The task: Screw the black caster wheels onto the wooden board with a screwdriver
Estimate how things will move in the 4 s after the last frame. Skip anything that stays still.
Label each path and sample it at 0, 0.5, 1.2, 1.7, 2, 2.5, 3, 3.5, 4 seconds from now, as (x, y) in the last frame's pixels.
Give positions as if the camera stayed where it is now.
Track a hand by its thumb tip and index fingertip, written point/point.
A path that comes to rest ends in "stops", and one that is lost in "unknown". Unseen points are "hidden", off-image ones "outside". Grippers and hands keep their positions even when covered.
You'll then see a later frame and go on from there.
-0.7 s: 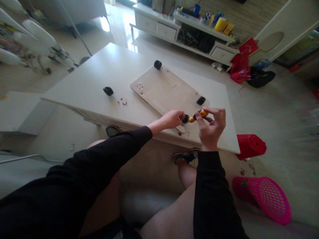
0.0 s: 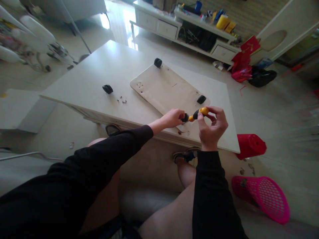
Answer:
left hand: (179, 121)/(183, 121) (183, 122)/(188, 121) (187, 121)/(185, 123) (188, 121)/(187, 122) (188, 122)/(188, 126) stops
right hand: (200, 114)/(204, 108) (198, 113)/(200, 108) (192, 112)/(200, 109) (193, 112)/(200, 109) (194, 112)/(202, 108) stops

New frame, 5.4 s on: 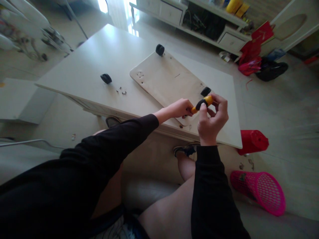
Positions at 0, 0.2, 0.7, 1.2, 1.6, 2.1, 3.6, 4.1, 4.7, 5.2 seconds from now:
yellow and black screwdriver: (200, 106) (201, 106) (201, 107) (200, 106) (199, 105) (219, 107) (209, 105) stops
left hand: (191, 116)/(190, 117) (192, 116)/(189, 117) (190, 115)/(190, 117) (191, 115)/(190, 117) (190, 117)/(191, 117) (180, 119)/(180, 120) (183, 119)/(184, 118) stops
right hand: (203, 106)/(209, 95) (198, 105)/(207, 97) (199, 104)/(206, 96) (200, 105)/(210, 95) (202, 104)/(211, 96) (227, 105)/(242, 98) (213, 103)/(223, 98) stops

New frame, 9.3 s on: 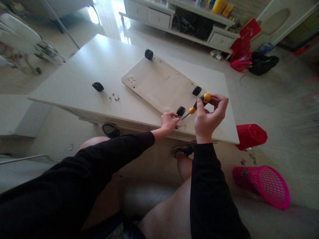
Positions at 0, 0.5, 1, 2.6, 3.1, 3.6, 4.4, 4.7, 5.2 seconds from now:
yellow and black screwdriver: (197, 105) (198, 105) (193, 102) (182, 101) (181, 102) (180, 103) (184, 104) stops
left hand: (178, 119)/(179, 117) (133, 96)/(132, 96) (111, 93)/(109, 92) (186, 136)/(186, 124) unknown
right hand: (200, 101)/(209, 96) (200, 101)/(211, 96) (194, 98)/(206, 93) (181, 100)/(188, 93) (181, 100)/(188, 94) (180, 103)/(186, 94) (187, 102)/(190, 95) (188, 101)/(193, 93) (188, 102)/(193, 93)

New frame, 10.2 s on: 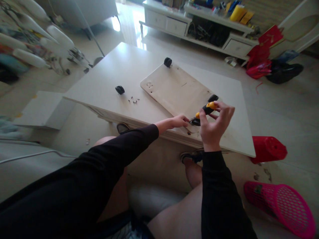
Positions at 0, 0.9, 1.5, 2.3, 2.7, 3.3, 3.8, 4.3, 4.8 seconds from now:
yellow and black screwdriver: (203, 111) (204, 111) (205, 112) (210, 111) (215, 111) (218, 112) (216, 111) stops
right hand: (203, 113)/(212, 103) (205, 114)/(214, 102) (203, 111)/(213, 103) (214, 113)/(224, 102) (219, 113)/(232, 103) (224, 113)/(236, 104) (220, 112)/(232, 103) (218, 112)/(229, 103) (217, 112)/(228, 103)

